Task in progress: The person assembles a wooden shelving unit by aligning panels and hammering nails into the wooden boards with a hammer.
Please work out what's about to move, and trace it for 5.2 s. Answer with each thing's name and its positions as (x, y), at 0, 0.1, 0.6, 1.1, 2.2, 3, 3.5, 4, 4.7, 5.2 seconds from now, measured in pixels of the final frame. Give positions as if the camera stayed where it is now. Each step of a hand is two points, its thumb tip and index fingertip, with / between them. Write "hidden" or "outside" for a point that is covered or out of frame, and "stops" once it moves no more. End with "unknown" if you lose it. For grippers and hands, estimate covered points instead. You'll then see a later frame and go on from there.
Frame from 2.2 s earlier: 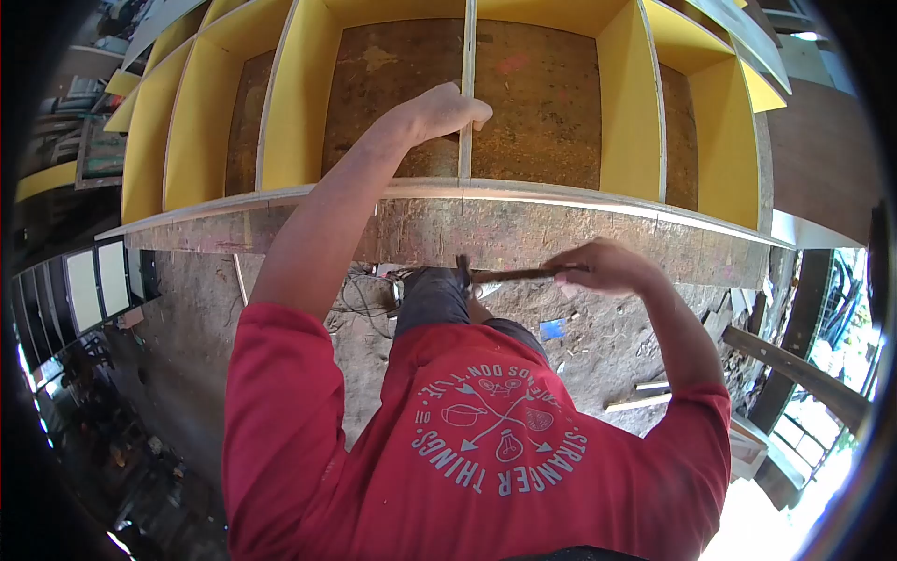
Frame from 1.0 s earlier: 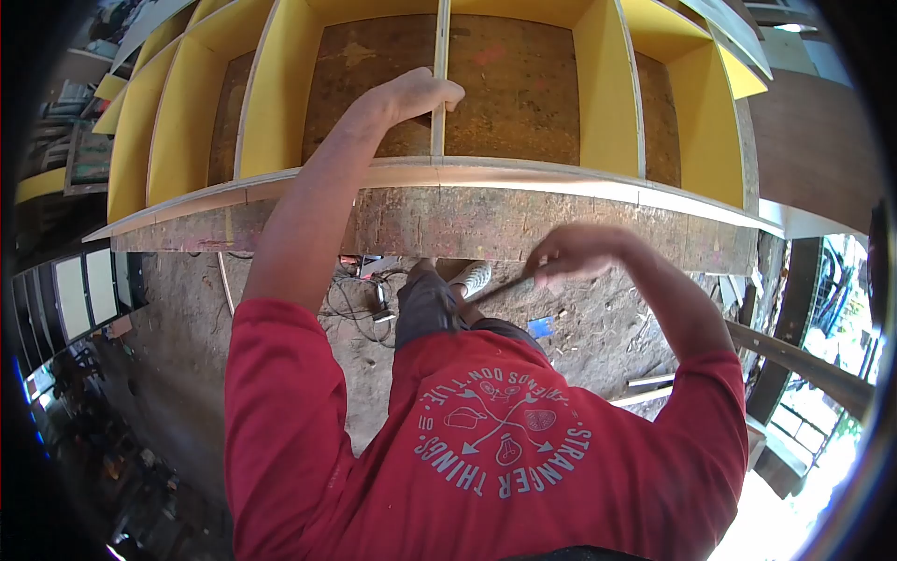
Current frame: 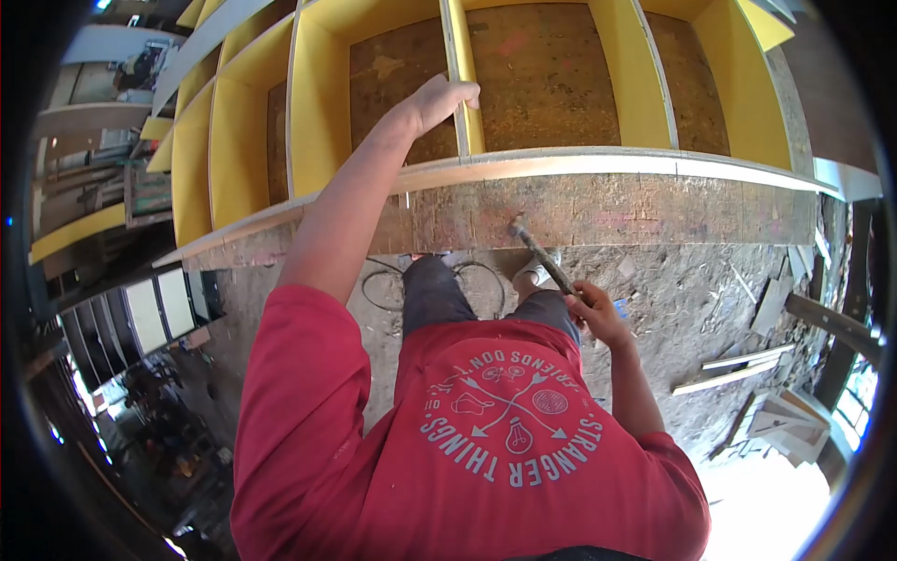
hammer with worn wooden handle: (548, 264) (547, 250) (483, 261) (453, 278) (448, 291) (450, 216) (454, 258) (453, 226) (454, 224) (514, 289)
left hand: (477, 97)/(470, 110) (479, 95)/(473, 110) (487, 95)/(486, 103) (492, 100)/(497, 107) (496, 96)/(502, 102) (494, 100)/(503, 104) (492, 97)/(498, 103) (495, 96)/(503, 102) (492, 95)/(500, 99) (491, 93)/(492, 102)
right hand: (568, 298)/(564, 297) (564, 290)/(555, 295) (451, 266)/(440, 258) (420, 268)/(415, 251) (413, 261)/(403, 246) (416, 223)/(416, 216) (416, 254)/(406, 240) (419, 230)/(424, 224) (412, 210)/(406, 205) (474, 291)/(461, 283)

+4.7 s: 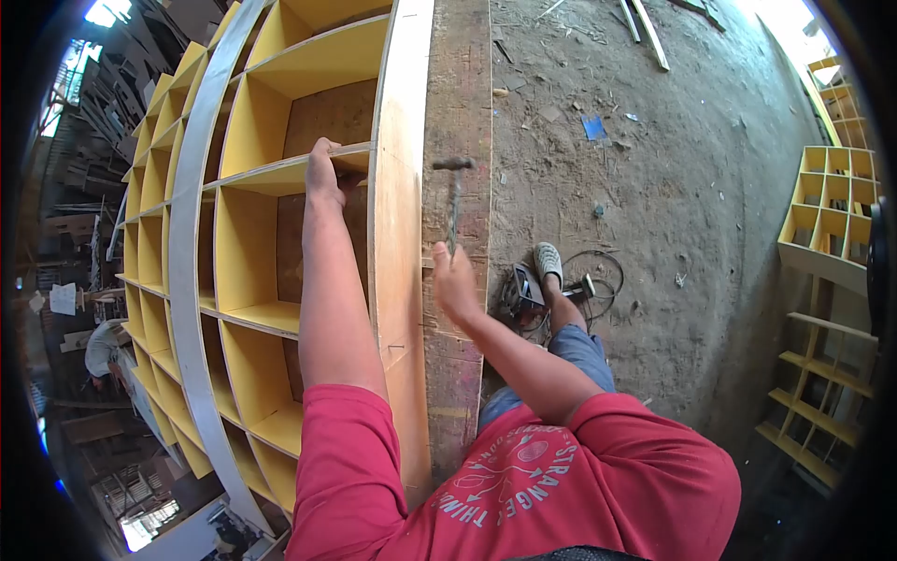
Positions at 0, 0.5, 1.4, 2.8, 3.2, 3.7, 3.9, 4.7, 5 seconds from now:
hammer with worn wooden handle: (454, 208) (517, 144) (514, 18) outside outside outside outside outside outside
left hand: (332, 139)/(341, 142) (331, 141)/(343, 150) (301, 67)/(256, 102) (339, 28)/(314, 55) (338, 19)/(320, 34) (328, 22)/(322, 34) (290, 24)/(307, 28) (317, 12)/(321, 37) (336, 25)/(316, 45)
right hand: (432, 247)/(431, 259) (518, 183)/(512, 202) (534, 36)/(539, 48) outside outside outside outside outside outside

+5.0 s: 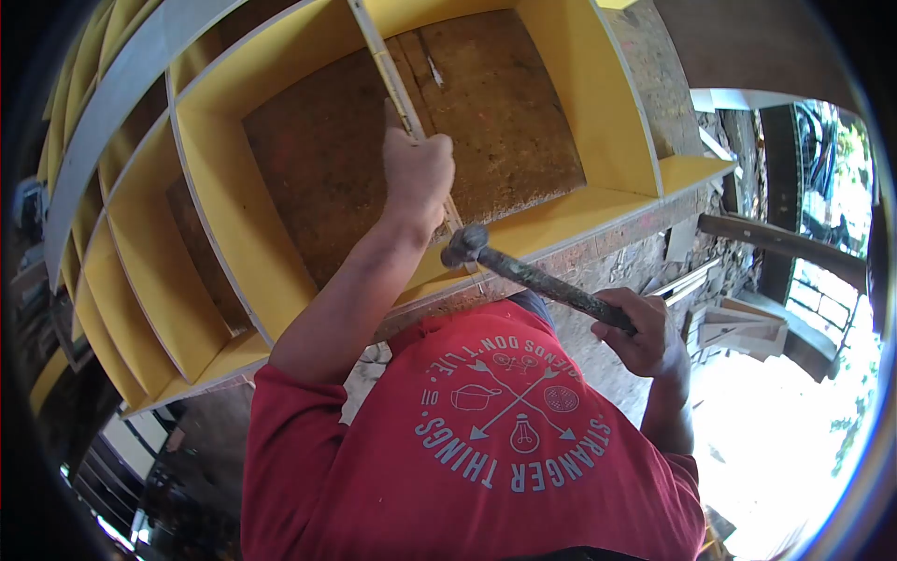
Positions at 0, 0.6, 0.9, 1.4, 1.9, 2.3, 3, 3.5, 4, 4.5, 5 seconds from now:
hammer with worn wooden handle: (534, 279) (544, 310) (554, 311) (547, 292) (560, 285) (574, 261) (565, 269) (562, 270) (565, 272) (574, 268) (574, 268)
left hand: (443, 147)/(414, 104) (437, 144)/(417, 100) (439, 146)/(397, 96) (435, 147)/(398, 94) (439, 147)/(398, 102) (441, 166)/(389, 107) (448, 165)/(392, 105) (448, 163)/(391, 102) (450, 168)/(391, 103) (451, 167)/(393, 104) (473, 260)/(479, 197)
right hand: (597, 324)/(600, 300) (571, 350)/(584, 333) (574, 357)/(591, 338) (579, 339)/(587, 324) (602, 302)/(607, 282) (621, 292)/(625, 275) (611, 302)/(625, 283) (607, 298)/(619, 278) (610, 300)/(622, 282) (610, 297)/(617, 282) (601, 303)/(609, 287)

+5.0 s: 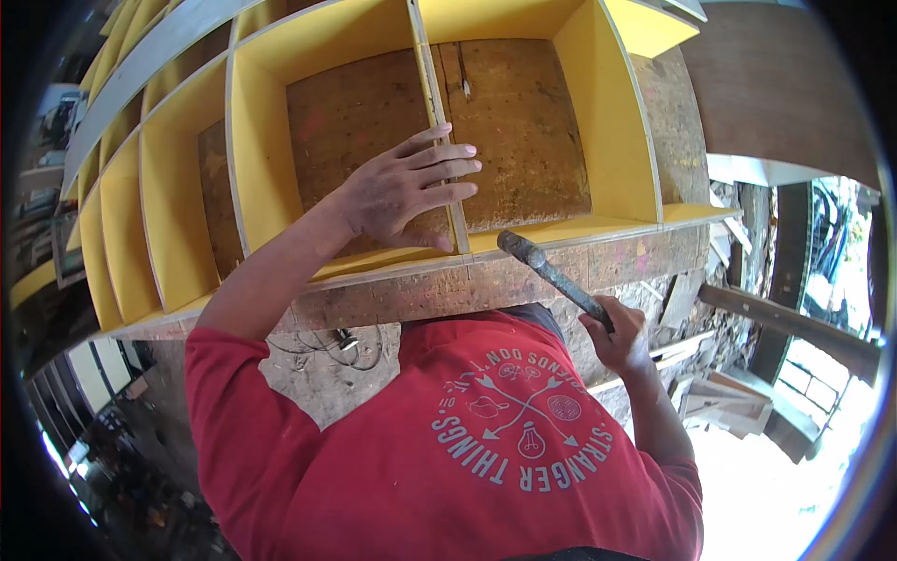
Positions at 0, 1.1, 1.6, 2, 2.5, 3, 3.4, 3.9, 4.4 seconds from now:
hammer with worn wooden handle: (559, 279) (548, 342) (540, 321) (520, 349) (518, 318) (517, 389) (513, 320) (508, 324) (553, 332)
left hand: (458, 238)/(475, 178) (489, 198)/(467, 200) (490, 199)/(468, 202) (493, 198)/(467, 201) (494, 196)/(467, 201) (494, 196)/(470, 198) (497, 200)/(471, 201) (496, 199)/(473, 201) (435, 279)/(474, 206)
right hand: (580, 319)/(591, 303) (539, 357)/(559, 351) (556, 360)/(576, 352) (574, 374)/(575, 352) (573, 356)/(573, 337) (571, 380)/(568, 368) (564, 350)/(557, 332) (561, 355)/(561, 330) (588, 372)/(600, 347)

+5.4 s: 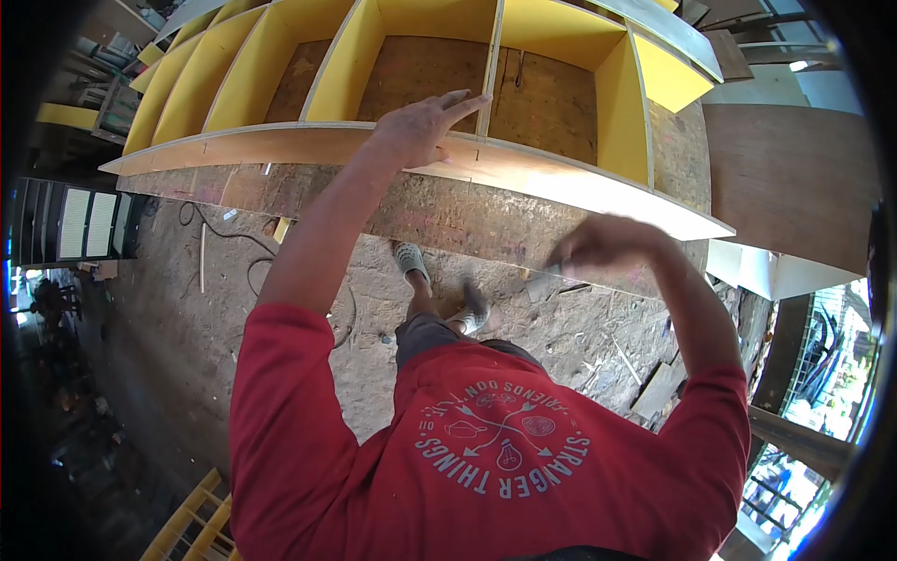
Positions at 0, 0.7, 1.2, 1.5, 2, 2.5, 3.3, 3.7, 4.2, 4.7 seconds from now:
hammer with worn wooden handle: (516, 288) (525, 187) (511, 300) (505, 299) (491, 212) (523, 182) (522, 177) (506, 200) (539, 162) (532, 141)
right hand: (558, 249)/(550, 242) (567, 227)/(559, 217) (554, 263)/(544, 259) (553, 273)/(543, 268) (541, 237)/(535, 222) (565, 198)/(559, 187) (569, 190)/(561, 177) (553, 217)/(544, 196) (562, 210)/(561, 203) (561, 180)/(574, 187)

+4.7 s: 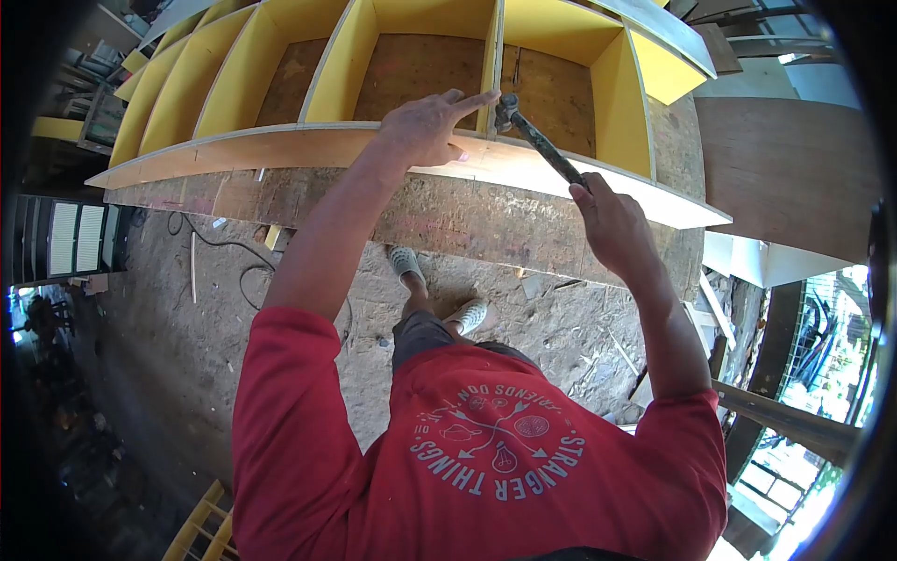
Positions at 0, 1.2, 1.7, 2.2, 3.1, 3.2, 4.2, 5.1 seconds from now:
hammer with worn wooden handle: (544, 146) (524, 252) (514, 265) (517, 263) (521, 258) (519, 236) (520, 215) (528, 291)
left hand: (462, 154)/(490, 89) (510, 73)/(483, 94) (512, 97)/(502, 90) (511, 101)/(505, 101) (495, 110)/(480, 90) stops
right hand: (575, 186)/(585, 191) (532, 282)/(545, 281) (508, 271)/(521, 275) (521, 274)/(528, 276) (566, 257)/(547, 246) (561, 232)/(548, 228) (562, 215)/(558, 221) (560, 262)/(550, 263)

